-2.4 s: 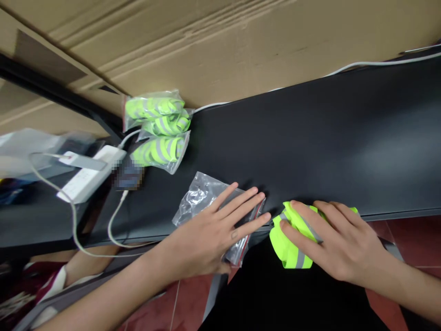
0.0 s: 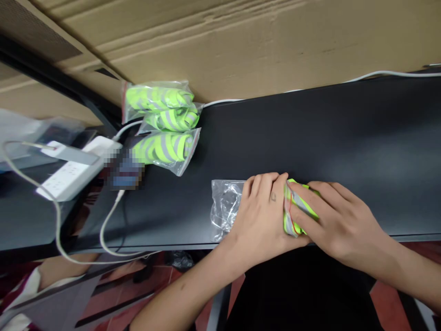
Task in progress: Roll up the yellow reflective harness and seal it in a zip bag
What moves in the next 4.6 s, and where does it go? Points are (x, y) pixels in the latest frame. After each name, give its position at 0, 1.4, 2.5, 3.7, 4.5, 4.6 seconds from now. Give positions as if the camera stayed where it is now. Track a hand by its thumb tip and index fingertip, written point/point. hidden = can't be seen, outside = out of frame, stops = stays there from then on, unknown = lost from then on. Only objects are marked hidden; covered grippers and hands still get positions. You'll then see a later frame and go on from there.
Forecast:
yellow reflective harness: (303, 208) (298, 201) (317, 187) (321, 196) (311, 191) (309, 185)
clear zip bag: (251, 209) (258, 192) (261, 179) (286, 188) (274, 180) (271, 175)
left hand: (309, 232)/(288, 177) (296, 223)/(288, 186) (294, 192)/(309, 184) (317, 199)/(324, 198) (310, 191)/(314, 178) (309, 190)/(309, 166)
right hand: (302, 210)/(292, 207) (324, 218)/(306, 214) (362, 171)/(374, 162) (338, 179)/(324, 179) (347, 199)/(328, 184) (349, 194)/(326, 183)

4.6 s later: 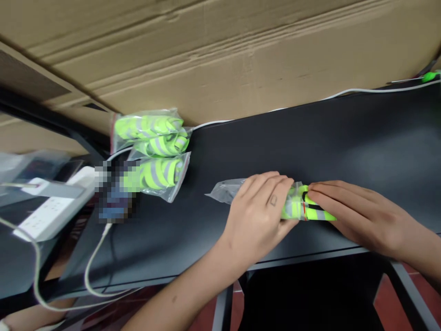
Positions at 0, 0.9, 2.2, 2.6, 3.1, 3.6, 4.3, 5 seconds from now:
yellow reflective harness: (296, 203) (289, 196) (255, 187) (260, 214) (290, 212) (286, 220) (285, 222) (280, 222)
clear zip bag: (260, 197) (263, 195) (247, 187) (259, 212) (289, 209) (285, 215) (282, 215) (278, 217)
left hand: (298, 208)/(295, 185) (304, 196)/(285, 177) (291, 200)/(289, 175) (283, 206)/(286, 174) (276, 164)/(287, 165) (280, 164)/(286, 163) (298, 180)/(293, 168) (272, 171)/(282, 174)
right hand: (334, 210)/(311, 202) (307, 200)/(301, 189) (283, 196)/(272, 195) (303, 245)/(272, 193) (296, 164)/(304, 168) (294, 185)/(278, 174) (318, 177)/(319, 169) (299, 165)/(301, 179)

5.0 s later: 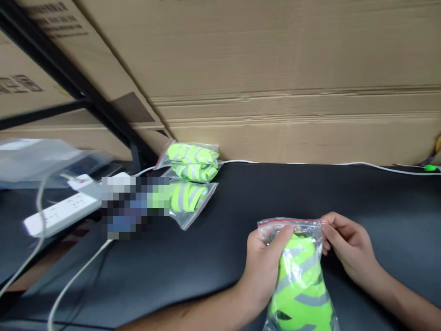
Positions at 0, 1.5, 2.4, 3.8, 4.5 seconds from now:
yellow reflective harness: (300, 285) (314, 294) (314, 328) (289, 247) (187, 184)
clear zip bag: (298, 278) (312, 286) (311, 319) (297, 249) (190, 184)
left hand: (299, 224)/(305, 229) (307, 230)/(304, 226) (313, 239)/(316, 250) (286, 265)/(305, 225) (184, 195)/(192, 169)
right hand: (323, 224)/(323, 238) (333, 236)/(333, 242) (322, 255)/(327, 257) (342, 210)/(333, 217) (435, 188)/outside

